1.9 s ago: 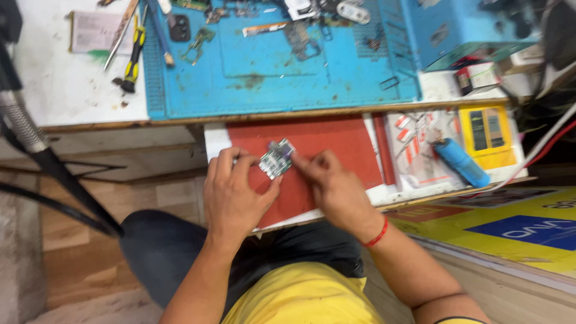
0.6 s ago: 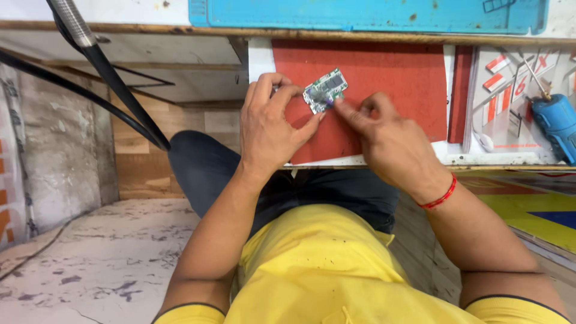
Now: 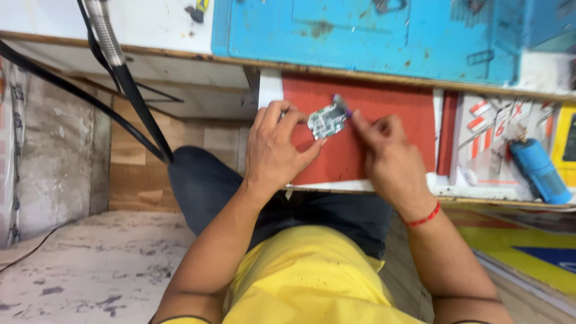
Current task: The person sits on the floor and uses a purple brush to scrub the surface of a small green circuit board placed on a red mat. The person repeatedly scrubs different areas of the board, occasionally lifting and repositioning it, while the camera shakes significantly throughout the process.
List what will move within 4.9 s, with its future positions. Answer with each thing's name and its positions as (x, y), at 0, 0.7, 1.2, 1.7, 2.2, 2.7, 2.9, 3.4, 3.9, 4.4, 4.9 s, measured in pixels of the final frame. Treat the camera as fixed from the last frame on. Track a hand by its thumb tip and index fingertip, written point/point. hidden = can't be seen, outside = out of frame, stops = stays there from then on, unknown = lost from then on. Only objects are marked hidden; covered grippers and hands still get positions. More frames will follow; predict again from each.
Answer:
purple toothbrush: (347, 111) (341, 108) (338, 108) (336, 98) (425, 147) hidden hidden hidden (397, 129) (363, 104) (334, 110)
small green circuit board: (328, 121) (321, 120) (320, 119) (320, 109) (287, 117) (342, 108) (342, 108) (342, 108) (342, 108) (337, 113) (335, 110)
left hand: (318, 141)/(304, 120) (311, 141)/(298, 120) (311, 139)/(299, 117) (316, 129)/(299, 108) (283, 136)/(269, 115) (443, 269)/(431, 232) (429, 277)/(418, 241) (419, 262)/(409, 230) (351, 215)/(340, 187) (329, 135)/(318, 106) (329, 136)/(312, 102)
right hand: (369, 147)/(347, 118) (357, 149)/(339, 116) (354, 144)/(338, 112) (361, 134)/(339, 104) (363, 153)/(362, 112) (348, 156)/(345, 125) (356, 152)/(353, 122) (359, 147)/(356, 124) (411, 152)/(412, 134) (386, 149)/(364, 114) (366, 154)/(344, 122)

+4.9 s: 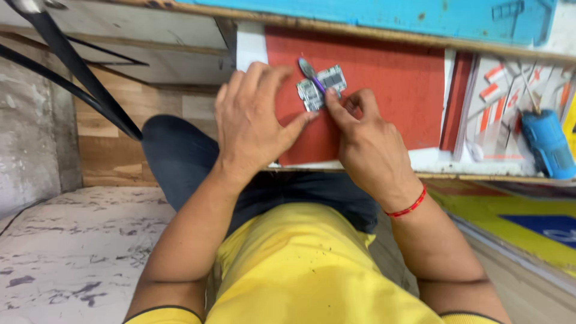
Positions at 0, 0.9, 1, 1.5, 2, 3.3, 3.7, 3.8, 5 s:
purple toothbrush: (320, 86) (346, 93) (322, 101) (323, 99) (338, 105) (324, 101) (316, 98) (331, 116) (326, 96)
left hand: (315, 118)/(294, 78) (311, 112)/(292, 69) (307, 111)/(290, 75) (308, 107)/(294, 72) (307, 108)/(294, 75) (309, 112)/(291, 82) (310, 115)/(288, 71) (310, 114)/(286, 68) (308, 113)/(292, 82)
right hand: (358, 136)/(332, 100) (366, 136)/(347, 98) (359, 133)/(340, 99) (357, 135)/(337, 97) (363, 148)/(346, 105) (359, 129)/(334, 99) (356, 136)/(330, 102) (362, 149)/(334, 113) (362, 133)/(339, 96)

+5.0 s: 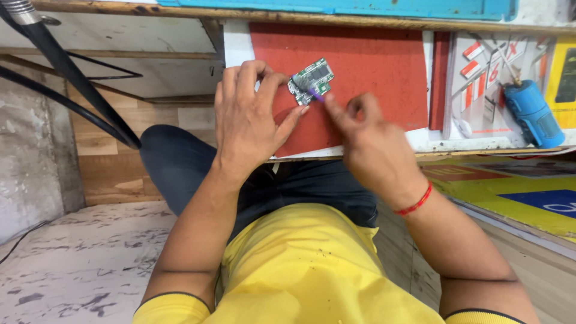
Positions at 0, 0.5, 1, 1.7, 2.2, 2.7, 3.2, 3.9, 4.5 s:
purple toothbrush: (318, 95) (328, 103) (322, 76) (331, 78) (311, 94) (339, 90) (336, 75) (336, 66) (327, 93)
left hand: (302, 113)/(284, 84) (301, 111)/(282, 84) (300, 112)/(280, 85) (300, 113)/(282, 85) (306, 110)/(279, 68) (301, 112)/(280, 76) (301, 110)/(286, 81) stops
right hand: (355, 127)/(330, 94) (362, 134)/(338, 103) (352, 122)/(332, 91) (360, 110)/(336, 82) (348, 125)/(325, 97) (361, 126)/(338, 92) (358, 120)/(336, 83) (359, 104)/(342, 74) (364, 126)/(343, 93)

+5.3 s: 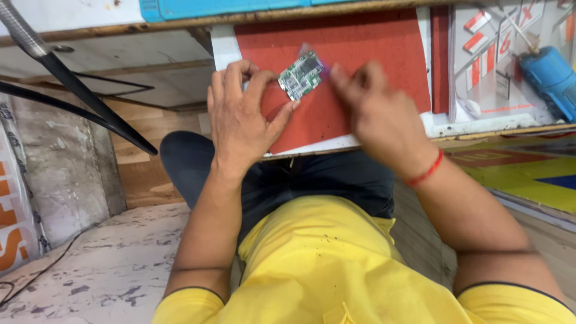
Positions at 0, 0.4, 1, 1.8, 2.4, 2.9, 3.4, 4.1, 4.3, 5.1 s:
purple toothbrush: (325, 70) (321, 88) (298, 85) (331, 166) (312, 61) (317, 44) (307, 48) (302, 66) (314, 65) (298, 70)
small green circuit board: (301, 76) (299, 74) (303, 73) (333, 154) (296, 58) (294, 65) (293, 59) (292, 54) (287, 58) (290, 50)
left hand: (295, 105)/(275, 78) (295, 103)/(273, 77) (295, 103)/(263, 65) (322, 178)/(311, 150) (288, 92)/(266, 63) (288, 96)/(266, 68) (285, 93)/(261, 64) (286, 86)/(261, 58) (285, 84)/(255, 56) (286, 89)/(259, 57)
right hand: (357, 100)/(329, 70) (356, 116)/(329, 89) (343, 114)/(312, 86) (367, 194)/(342, 166) (345, 99)/(317, 62) (343, 97)/(314, 63) (346, 93)/(313, 67) (350, 93)/(314, 68) (360, 95)/(321, 67) (353, 96)/(313, 66)

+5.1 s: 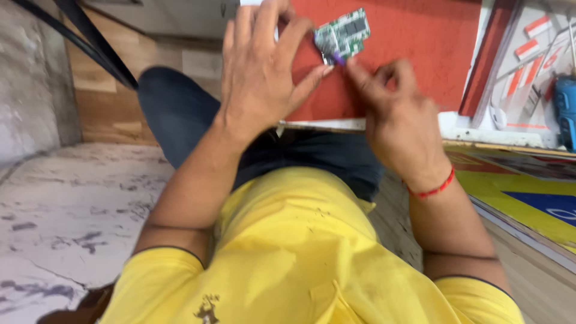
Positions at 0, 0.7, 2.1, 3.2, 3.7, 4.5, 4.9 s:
purple toothbrush: (338, 59) (343, 65) (345, 48) (351, 41) (357, 50) (355, 61) (349, 59)
left hand: (323, 76)/(307, 35) (320, 75)/(310, 37) (322, 70)/(311, 31) (327, 72)/(318, 34) (325, 90)/(328, 59) (333, 75)/(316, 33) (331, 73)/(315, 32)
right hand: (386, 100)/(358, 60) (387, 100)/(360, 62) (386, 82)/(362, 45) (380, 84)/(362, 46) (383, 94)/(366, 53) (395, 101)/(372, 57) (380, 100)/(359, 61)

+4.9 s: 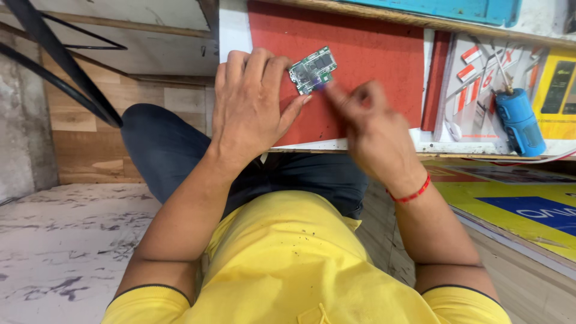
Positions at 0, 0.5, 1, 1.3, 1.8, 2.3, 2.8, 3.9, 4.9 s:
purple toothbrush: (321, 85) (316, 91) (316, 92) (321, 82) (329, 75) (338, 59) (323, 68) (335, 81) (290, 71)
small green circuit board: (312, 70) (310, 71) (312, 71) (310, 70) (309, 73) (310, 71) (307, 71) (311, 63) (321, 53)
left hand: (306, 99)/(288, 63) (303, 99)/(284, 65) (303, 100)/(285, 66) (302, 102)/(284, 68) (302, 101)/(282, 67) (303, 99)/(283, 64) (302, 98)/(282, 64) (319, 101)/(302, 71) (264, 107)/(280, 75)
right hand: (353, 119)/(330, 86) (351, 123)/(329, 90) (356, 124)/(332, 88) (353, 110)/(333, 78) (358, 112)/(336, 78) (362, 106)/(337, 69) (354, 109)/(327, 79) (350, 117)/(339, 84) (338, 75)/(332, 34)

